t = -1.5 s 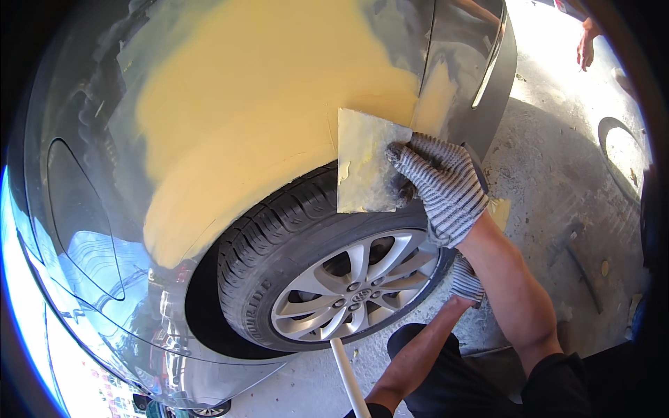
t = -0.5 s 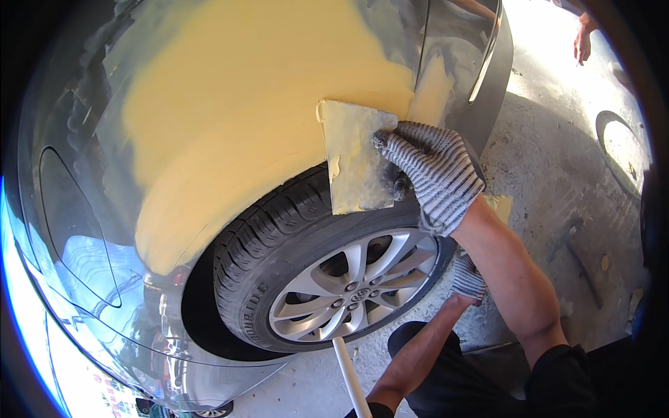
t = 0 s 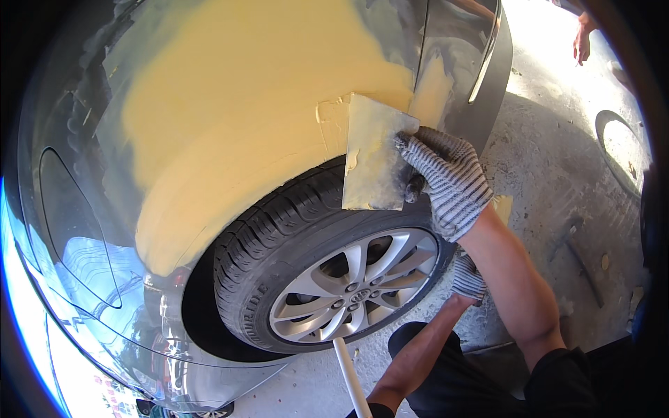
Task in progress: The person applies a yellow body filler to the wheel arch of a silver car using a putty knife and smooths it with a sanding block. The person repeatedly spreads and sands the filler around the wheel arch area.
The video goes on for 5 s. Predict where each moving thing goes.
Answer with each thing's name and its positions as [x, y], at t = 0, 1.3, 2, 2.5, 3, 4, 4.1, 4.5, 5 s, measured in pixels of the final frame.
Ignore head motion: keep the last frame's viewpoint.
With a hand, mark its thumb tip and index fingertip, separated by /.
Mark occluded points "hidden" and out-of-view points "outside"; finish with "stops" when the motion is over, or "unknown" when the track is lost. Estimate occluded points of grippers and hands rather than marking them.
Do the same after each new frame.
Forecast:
rectangular metal filler spreader: [377, 154] [377, 157] [355, 163] [373, 156] [390, 156] [380, 155] [386, 154] [406, 152] [367, 163]
left hand: [490, 264]/[491, 247] [492, 269]/[494, 252] [494, 284]/[496, 261] [491, 274]/[495, 256] [492, 271]/[495, 255] [492, 284]/[495, 259] [491, 276]/[494, 255] [493, 268]/[497, 255] [492, 270]/[498, 260]
right hand: [402, 135]/[393, 136] [397, 143]/[392, 142] [375, 145]/[371, 142] [394, 140]/[390, 139] [414, 147]/[406, 141] [403, 141]/[397, 140] [407, 140]/[402, 140] [425, 139]/[420, 139] [393, 143]/[386, 140]

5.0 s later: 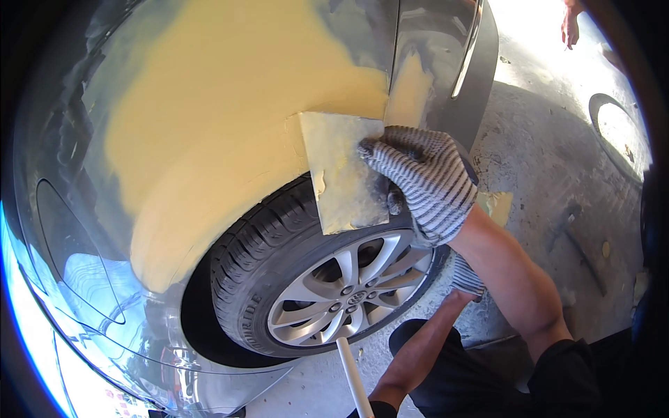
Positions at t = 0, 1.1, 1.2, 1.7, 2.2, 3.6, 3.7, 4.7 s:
rectangular metal filler spreader: [346, 170] [371, 159] [379, 156] [338, 177] [335, 171] [421, 161] [428, 162] [521, 186]
putty knife with wide triangular blade: [493, 210] [500, 207] [501, 206] [488, 213] [488, 213] hidden hidden [518, 272]
left hand: [489, 265]/[495, 255] [490, 259]/[492, 246] [488, 257]/[493, 247] [489, 267]/[495, 258] [492, 268]/[497, 259] [489, 248]/[492, 245] [489, 248]/[493, 248] [498, 296]/[493, 319]
right hand: [369, 149]/[365, 145] [390, 138]/[385, 137] [397, 135]/[392, 135] [363, 160]/[359, 154] [354, 151]/[353, 148] [439, 144]/[434, 140] [450, 146]/[443, 141] [504, 168]/[500, 183]

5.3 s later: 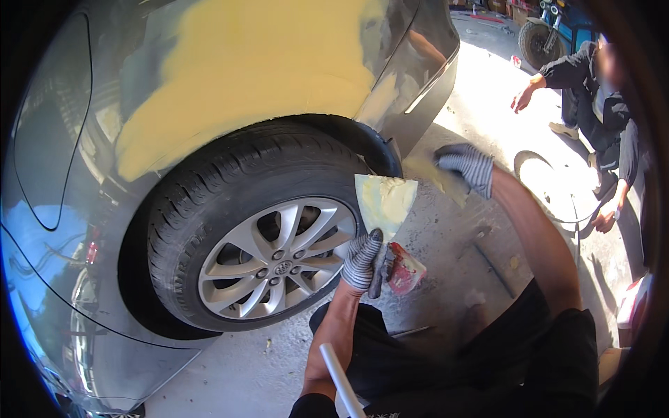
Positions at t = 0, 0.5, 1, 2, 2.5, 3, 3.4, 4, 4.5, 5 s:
rectangular metal filler spreader: [439, 176] [448, 174] [461, 219] [458, 185] [458, 182] [460, 183] [429, 211] [444, 204] [459, 173] [445, 204]
putty knife with wide triangular blade: [384, 211] [415, 225] [405, 212] [400, 204] [402, 204] [404, 203] [393, 209] [414, 218] [424, 213] [415, 224]
left hand: [378, 233]/[388, 250] [408, 244]/[411, 266] [399, 230]/[404, 251] [407, 228]/[410, 234] [410, 233]/[411, 234] [408, 229]/[406, 226] [402, 231]/[403, 219] [405, 240]/[407, 221] [419, 228]/[421, 249] [407, 240]/[409, 263]
right hand: [440, 166]/[436, 164] [467, 184]/[466, 175] [470, 209]/[468, 208] [468, 178]/[462, 176] [468, 173]/[464, 169] [464, 175]/[460, 175] [439, 199]/[433, 196] [454, 194]/[444, 186] [473, 175]/[467, 167] [457, 208]/[444, 202]

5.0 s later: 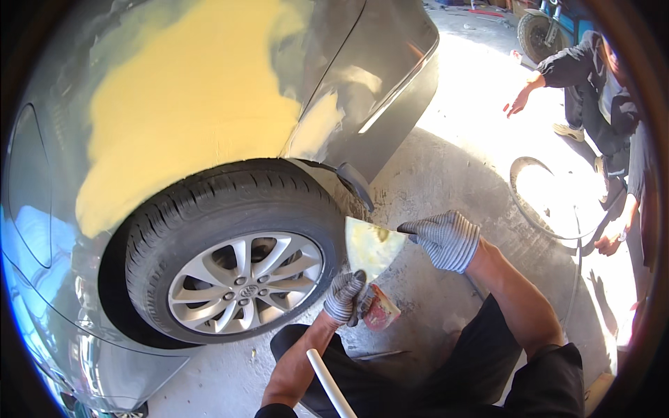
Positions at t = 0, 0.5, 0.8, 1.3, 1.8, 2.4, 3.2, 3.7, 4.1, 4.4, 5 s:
rectangular metal filler spreader: [402, 232] [409, 211] [413, 210] [338, 152] [336, 145] [334, 145] [266, 234] [337, 164] [329, 162] [333, 160] [324, 168]
putty knife with wide triangular blade: [370, 253] [351, 235] [347, 232] [359, 236] [359, 235] [359, 239] [375, 234] [363, 241] [361, 241] [361, 240] [367, 243]
left hand: [358, 270]/[363, 293] [348, 253]/[357, 279] [348, 256]/[358, 265] [361, 259]/[368, 263] [360, 263]/[366, 267] [360, 266]/[368, 272] [363, 273]/[369, 265] [363, 266]/[371, 272] [362, 265]/[370, 271] [363, 265]/[371, 273] [369, 267]/[376, 271]
right hand: [416, 238]/[403, 229] [425, 211]/[423, 205] [427, 206]/[424, 201] [352, 130]/[349, 130] [348, 124]/[349, 121] [345, 127]/[342, 124] [281, 209]/[278, 202] [347, 146]/[350, 137] [343, 142]/[343, 136] [344, 142]/[345, 136] [338, 154]/[336, 147]

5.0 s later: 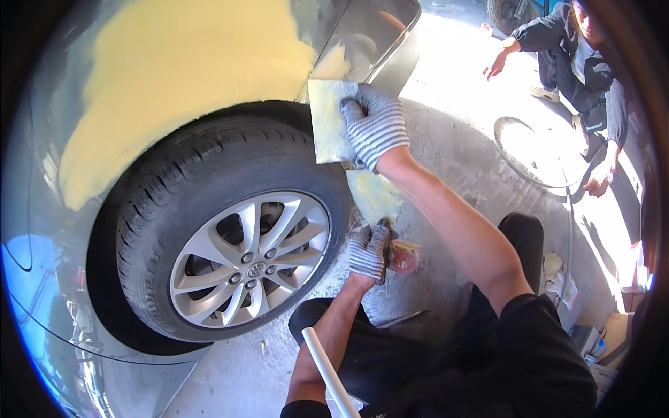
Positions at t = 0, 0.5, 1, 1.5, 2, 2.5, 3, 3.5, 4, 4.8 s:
rectangular metal filler spreader: [334, 120] [341, 124] [335, 119] [326, 136] [318, 181] [416, 137] [431, 180] [427, 206] [432, 165] [436, 151]
putty knife with wide triangular blade: [377, 200] [372, 200] [373, 200] [373, 208] [371, 201] [368, 194] [353, 185] [387, 198] [377, 189] [373, 188]
left hand: [384, 223]/[389, 228] [379, 224]/[385, 226] [380, 225]/[385, 225] [382, 224]/[388, 226] [379, 224]/[384, 223] [373, 219]/[381, 229] [358, 209]/[374, 230] [379, 221]/[390, 249] [375, 212]/[386, 224] [382, 218]/[383, 216]
right hand: [350, 103]/[345, 99] [354, 108]/[351, 107] [346, 100]/[346, 96] [340, 116]/[335, 116] [330, 157]/[325, 152] [435, 131]/[428, 119] [441, 171]/[434, 168] [410, 189]/[407, 193] [432, 152]/[423, 148] [438, 141]/[434, 136]

